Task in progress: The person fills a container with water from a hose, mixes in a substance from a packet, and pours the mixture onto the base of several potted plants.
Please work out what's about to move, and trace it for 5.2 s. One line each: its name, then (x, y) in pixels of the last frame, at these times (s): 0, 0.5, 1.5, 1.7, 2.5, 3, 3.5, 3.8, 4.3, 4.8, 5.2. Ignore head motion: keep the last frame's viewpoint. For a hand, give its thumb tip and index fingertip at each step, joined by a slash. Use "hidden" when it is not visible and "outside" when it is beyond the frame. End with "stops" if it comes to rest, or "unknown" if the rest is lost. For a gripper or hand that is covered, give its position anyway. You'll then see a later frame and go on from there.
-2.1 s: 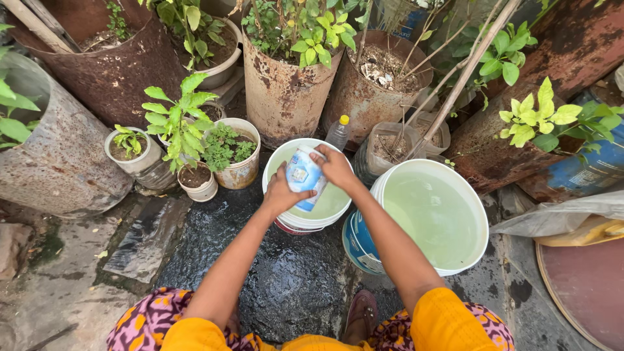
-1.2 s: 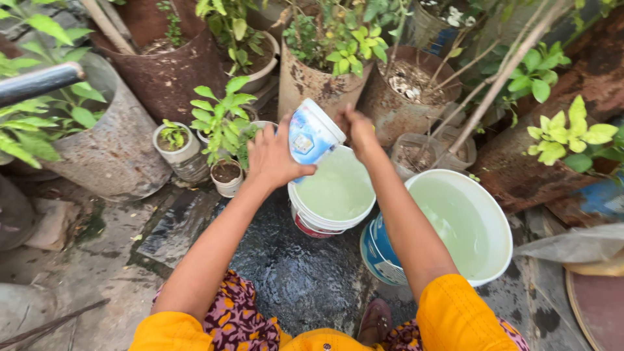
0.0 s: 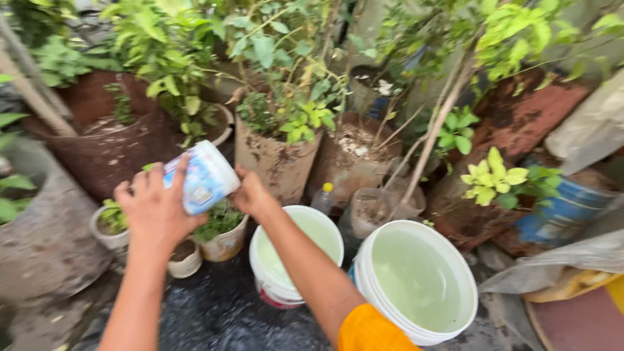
small white and blue plastic paint tub: (200, 178) (195, 176) (154, 177) (148, 179) (129, 178) (154, 201) (180, 155) (175, 136) (175, 163) (179, 156) (176, 153)
left hand: (203, 218)/(186, 154) (192, 217)/(178, 154) (168, 216)/(143, 154) (163, 218)/(137, 157) (147, 219)/(127, 156) (153, 222)/(153, 166) (184, 190)/(179, 132) (177, 180)/(174, 135) (183, 201)/(174, 142) (180, 190)/(183, 133) (179, 189)/(179, 129)
right hand: (237, 164)/(220, 168) (235, 164)/(225, 172) (212, 159)/(200, 170) (207, 161)/(194, 171) (192, 165)/(179, 170) (211, 142)/(198, 147) (232, 144)/(212, 149) (228, 131)/(208, 140) (228, 143)/(207, 150) (233, 147)/(210, 144) (234, 141)/(210, 140)

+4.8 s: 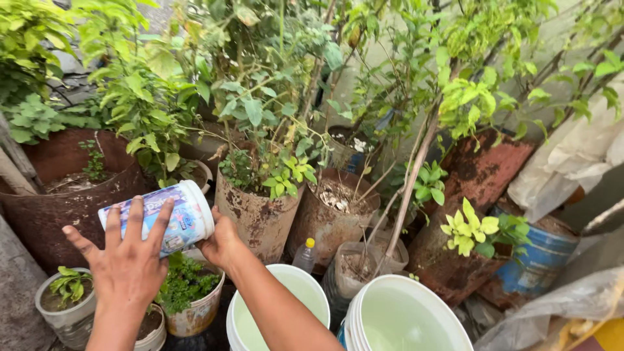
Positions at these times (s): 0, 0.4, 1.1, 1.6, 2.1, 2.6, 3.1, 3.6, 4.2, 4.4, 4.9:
small white and blue plastic paint tub: (161, 221) (158, 219) (167, 219) (164, 224) (165, 226) (232, 241) (286, 317) (286, 322) (245, 242) (205, 226) (164, 228)
left hand: (159, 258)/(167, 199) (158, 256)/(163, 195) (154, 247)/(171, 204) (150, 256)/(167, 204) (158, 247)/(172, 202) (237, 279)/(223, 228) (277, 340)/(273, 281) (271, 347)/(266, 290) (257, 287)/(212, 226) (206, 272)/(184, 209) (143, 263)/(164, 202)
right hand: (215, 208)/(192, 206) (217, 202)/(192, 202) (220, 204)/(199, 210) (223, 197)/(206, 208) (213, 200)/(192, 210) (252, 221)/(252, 236) (295, 285)/(300, 303) (297, 291)/(309, 308) (259, 230)/(273, 236) (260, 203)/(250, 211) (211, 206)/(195, 204)

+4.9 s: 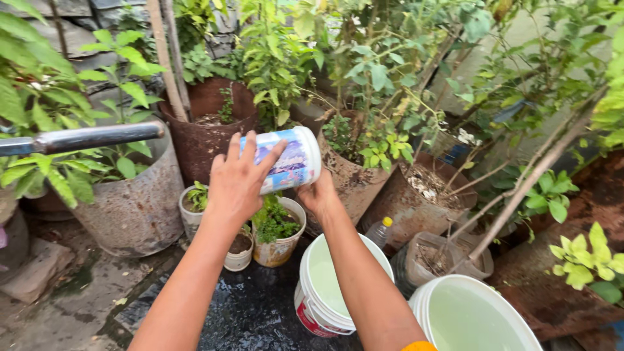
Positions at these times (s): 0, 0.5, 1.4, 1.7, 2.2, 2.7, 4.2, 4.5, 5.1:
small white and blue plastic paint tub: (278, 161) (274, 133) (297, 128) (286, 129) (275, 132) (321, 218) (321, 172) (298, 186) (269, 134)
left hand: (256, 186)/(284, 138) (251, 156)/(281, 108) (275, 148)/(310, 105) (267, 151)/(300, 105) (260, 164)/(274, 109) (323, 249)/(299, 204) (316, 191)/(316, 163) (279, 189)/(274, 143) (277, 161)/(286, 104)
right hand: (309, 157)/(296, 152) (307, 135)/(297, 128) (321, 136)/(309, 132) (314, 139)/(304, 135) (327, 130)/(303, 136) (332, 205)/(336, 212) (349, 158)/(341, 168) (340, 163)/(328, 170) (316, 121)/(303, 122)

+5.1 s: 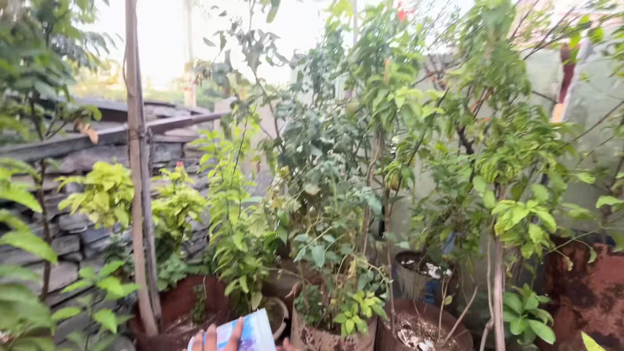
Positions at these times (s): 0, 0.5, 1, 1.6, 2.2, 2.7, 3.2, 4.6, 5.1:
small white and blue plastic paint tub: (239, 336) (254, 345) (249, 338) (248, 337) (249, 329) (255, 329) (247, 334) outside outside
left hand: outside/(252, 302) outside/(260, 314) outside/(250, 306) outside/(252, 306) outside/(259, 300) outside/(264, 298) outside/(253, 304) outside outside
right hand: (289, 300)/(276, 306) (288, 347)/(275, 339) (295, 332)/(282, 334) (298, 324)/(281, 330) (286, 327)/(273, 322) (302, 321)/(284, 323) (298, 318)/(281, 325) outside outside

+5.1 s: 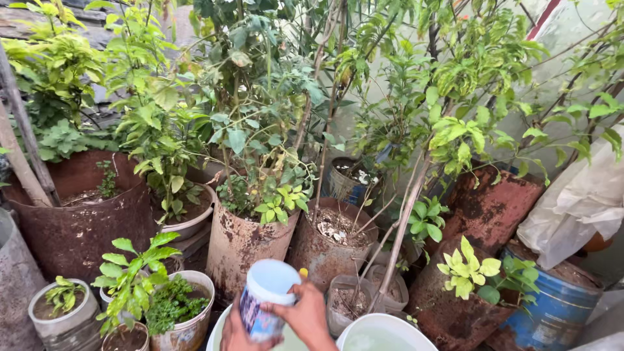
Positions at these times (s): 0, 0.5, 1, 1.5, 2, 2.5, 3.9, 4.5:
small white and blue plastic paint tub: (266, 300) (265, 256) (267, 235) (256, 237) (254, 242) (253, 246) (265, 269) (276, 297)
left hand: (278, 337)/(231, 291) (255, 296)/(233, 233) (258, 274)/(245, 208) (255, 278)/(228, 213) (255, 284)/(222, 221) (256, 290)/(220, 235) (263, 312)/(236, 253) (262, 340)/(255, 276)
right hand: (266, 309)/(288, 299) (317, 225)/(307, 232) (311, 215)/(295, 221) (284, 219)/(279, 218) (283, 225)/(276, 219) (281, 227)/(272, 223) (297, 245)/(280, 247) (311, 276)/(297, 276)

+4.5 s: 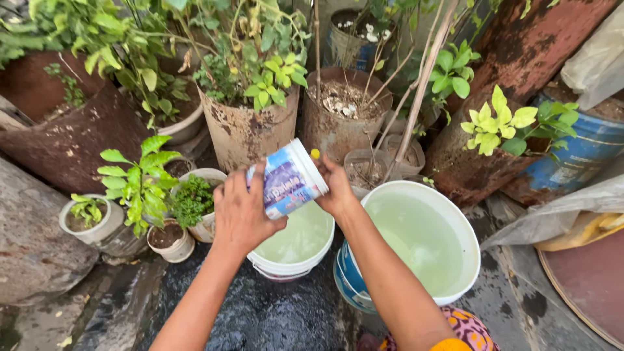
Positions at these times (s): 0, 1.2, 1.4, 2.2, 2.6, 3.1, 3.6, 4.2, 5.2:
small white and blue plastic paint tub: (288, 180) (276, 174) (277, 170) (277, 147) (178, 113) (40, 136) (11, 154) (271, 190) (289, 222)
left hand: (281, 220)/(261, 162) (266, 213)/(259, 150) (267, 211)/(255, 147) (270, 190)/(258, 123) (170, 162)/(143, 82) (35, 182)/outside (34, 197)/outside (284, 221)/(242, 182) (296, 250)/(265, 209)
right hand: (325, 154)/(310, 157) (303, 171)/(296, 169) (304, 167)/(298, 170) (314, 139)/(297, 135) (223, 104)/(207, 102) (134, 123)/(117, 120) (123, 108)/(106, 131) (285, 173)/(286, 178) (297, 220)/(307, 214)

